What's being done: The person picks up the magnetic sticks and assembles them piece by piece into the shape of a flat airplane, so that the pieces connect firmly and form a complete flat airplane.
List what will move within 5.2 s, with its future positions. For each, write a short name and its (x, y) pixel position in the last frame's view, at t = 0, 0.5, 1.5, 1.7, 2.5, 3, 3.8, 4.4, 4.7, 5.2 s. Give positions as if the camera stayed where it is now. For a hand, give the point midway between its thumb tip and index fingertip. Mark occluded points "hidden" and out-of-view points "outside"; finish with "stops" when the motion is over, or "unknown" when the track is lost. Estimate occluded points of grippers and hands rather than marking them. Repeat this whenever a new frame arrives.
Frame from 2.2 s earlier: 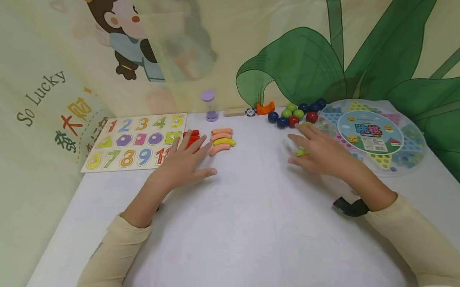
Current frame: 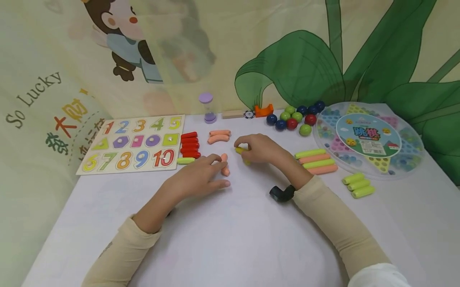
pink curved magnetic stick: (225, 164) (225, 164) (225, 171) (224, 173) (222, 194) (215, 198) (212, 199) (211, 195) (210, 194) (206, 192)
yellow curved magnetic stick: (242, 154) (239, 155) (233, 155) (234, 156) (225, 164) (216, 168) (214, 171) (213, 167) (211, 165) (209, 164)
short lime magnetic stick: (186, 161) (186, 161) (186, 161) (186, 161) (186, 161) (186, 161) (192, 161) (240, 161) (221, 163) (225, 163)
left hand: (228, 177) (226, 178) (226, 174) (223, 172) (224, 181) (217, 186) (212, 186) (211, 182) (208, 181) (207, 179)
right hand: (238, 151) (238, 155) (229, 155) (231, 156) (225, 163) (228, 160) (198, 161) (240, 160) (222, 164) (225, 162)

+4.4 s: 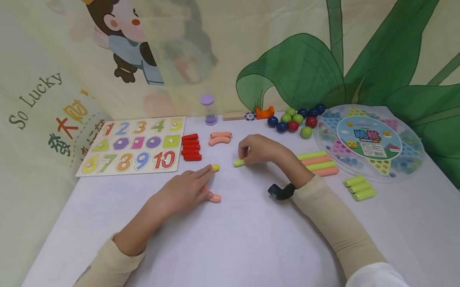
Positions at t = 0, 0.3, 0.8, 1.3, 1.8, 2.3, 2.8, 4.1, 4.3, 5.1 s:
pink curved magnetic stick: (212, 197) (211, 196) (207, 194) (205, 193) (205, 194) (205, 194) (204, 193) (202, 194) (202, 193) hidden
short lime magnetic stick: (242, 163) (223, 165) (227, 164) (220, 164) stops
short red magnetic stick: (193, 158) (193, 158) (193, 158) (193, 158) (192, 157) (241, 157) (224, 195) (217, 197) stops
right hand: (241, 161) (223, 165) (226, 164) (215, 167) (194, 157) (243, 159) (228, 194) (252, 158) (279, 131) (291, 131)

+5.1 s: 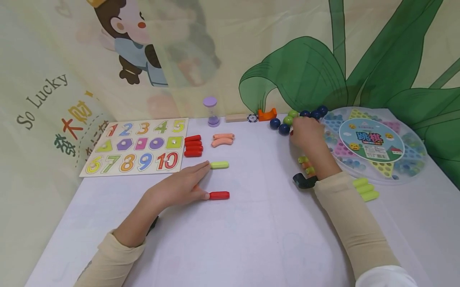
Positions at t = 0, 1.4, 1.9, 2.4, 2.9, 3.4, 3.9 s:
red magnetic ball: (293, 132) (238, 164) stops
red magnetic ball: hidden hidden (312, 125) (282, 150) (244, 182) (235, 191) (241, 194)

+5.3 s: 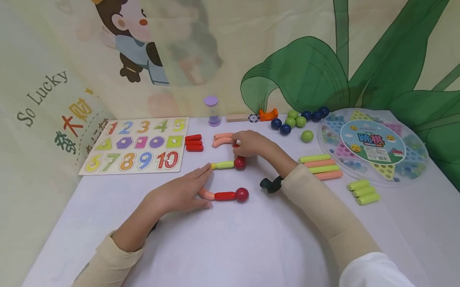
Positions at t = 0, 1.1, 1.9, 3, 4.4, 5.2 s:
short red magnetic stick: (238, 143) (239, 151) hidden (240, 153) stops
short red magnetic stick: (195, 148) (195, 148) (192, 148) (245, 187) (245, 213) (245, 213)
dark blue magnetic ball: (285, 129) (285, 129) (285, 129) (285, 129) (285, 129) (241, 134)
right hand: (232, 151) (234, 146) (195, 148) (239, 180) (284, 130) (239, 137)

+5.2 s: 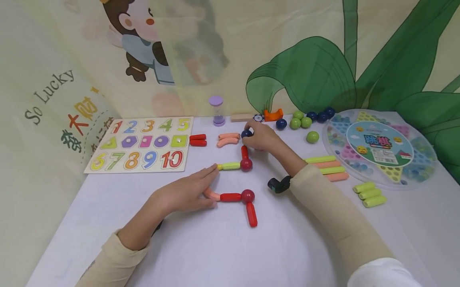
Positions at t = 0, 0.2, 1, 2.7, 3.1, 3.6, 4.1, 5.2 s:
dark blue magnetic ball: (281, 124) (281, 124) (281, 124) hidden (272, 147) (255, 235) (251, 235) (251, 235)
pink curved magnetic stick: (227, 141) (227, 141) (227, 141) (227, 141) (227, 141) (227, 141) (227, 141) (263, 128)

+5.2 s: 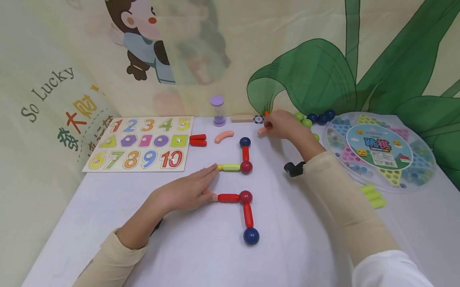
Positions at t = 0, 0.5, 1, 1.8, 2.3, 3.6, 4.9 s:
pink curved magnetic stick: hidden hidden (211, 195) (211, 195) (212, 195) (199, 196) (194, 194)
yellow curved magnetic stick: hidden hidden (219, 168) (220, 168) (220, 168) (207, 164) hidden
short lime magnetic stick: (231, 167) (231, 167) (231, 167) (231, 167) (231, 167) (216, 167) (211, 163)
short red magnetic stick: (229, 198) (229, 198) (229, 198) (229, 198) (229, 198) (214, 197) (207, 197)
short red magnetic stick: (246, 154) (246, 154) (246, 154) (246, 154) (246, 154) (234, 156) (223, 146)
short red magnetic stick: (248, 215) (248, 215) (248, 215) (248, 215) (248, 215) (232, 216) (221, 215)
red magnetic ball: (247, 167) (247, 167) (247, 167) (247, 167) (247, 167) (231, 169) (224, 160)
red magnetic ball: (246, 197) (246, 197) (246, 197) (246, 197) (246, 197) (231, 197) (222, 197)
dark blue magnetic ball: (245, 142) (245, 142) (245, 142) (245, 142) (245, 142) (236, 145) (222, 138)
dark blue magnetic ball: (251, 236) (251, 236) (251, 236) (251, 236) (251, 236) (232, 235) (221, 236)
pink curved magnetic stick: (264, 129) (253, 135) (258, 137) (258, 137) (258, 137) (252, 141) (236, 131)
pink curved magnetic stick: (224, 136) (224, 136) (215, 141) (276, 224) (271, 235) (250, 235) (243, 236)
right hand: (261, 133) (244, 134) (216, 142) (273, 230) (266, 245) (240, 245) (220, 162)

